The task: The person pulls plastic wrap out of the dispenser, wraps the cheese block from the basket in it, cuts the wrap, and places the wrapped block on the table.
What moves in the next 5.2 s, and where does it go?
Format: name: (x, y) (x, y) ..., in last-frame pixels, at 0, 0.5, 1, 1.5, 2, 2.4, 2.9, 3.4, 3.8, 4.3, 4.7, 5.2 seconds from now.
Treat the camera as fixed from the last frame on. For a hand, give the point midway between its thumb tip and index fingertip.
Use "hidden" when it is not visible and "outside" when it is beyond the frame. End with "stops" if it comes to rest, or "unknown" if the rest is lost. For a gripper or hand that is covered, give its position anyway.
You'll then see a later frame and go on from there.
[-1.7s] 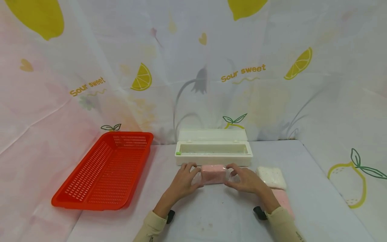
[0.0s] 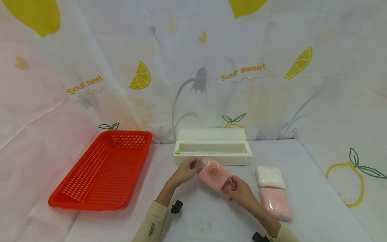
pink block in clear plastic wrap: (214, 175) (218, 191) (214, 198) (215, 197) (215, 196) (215, 196) (215, 196) (214, 197) stops
left hand: (200, 167) (211, 174) (212, 180) (205, 180) (201, 212) (205, 217) (207, 217) (206, 213) (207, 203) (209, 202) (208, 202) (219, 205)
right hand: (221, 187) (216, 211) (210, 219) (218, 230) (219, 220) (214, 220) (212, 222) (211, 216) (213, 207) (216, 203) (215, 203) (225, 188)

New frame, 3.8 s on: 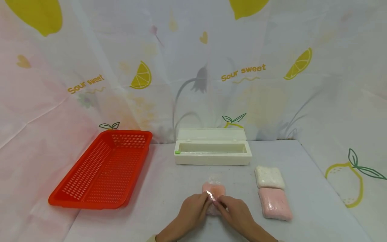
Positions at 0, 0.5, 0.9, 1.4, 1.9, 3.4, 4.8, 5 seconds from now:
pink block in clear plastic wrap: (213, 199) (214, 200) (215, 200) (215, 199) (216, 195) (213, 191) stops
left hand: (207, 203) (209, 202) (208, 202) (219, 204) (215, 208) (208, 202) (211, 202) (210, 199)
right hand: (213, 207) (216, 203) (215, 202) (225, 188) (231, 184) (220, 202) (213, 201) (212, 197)

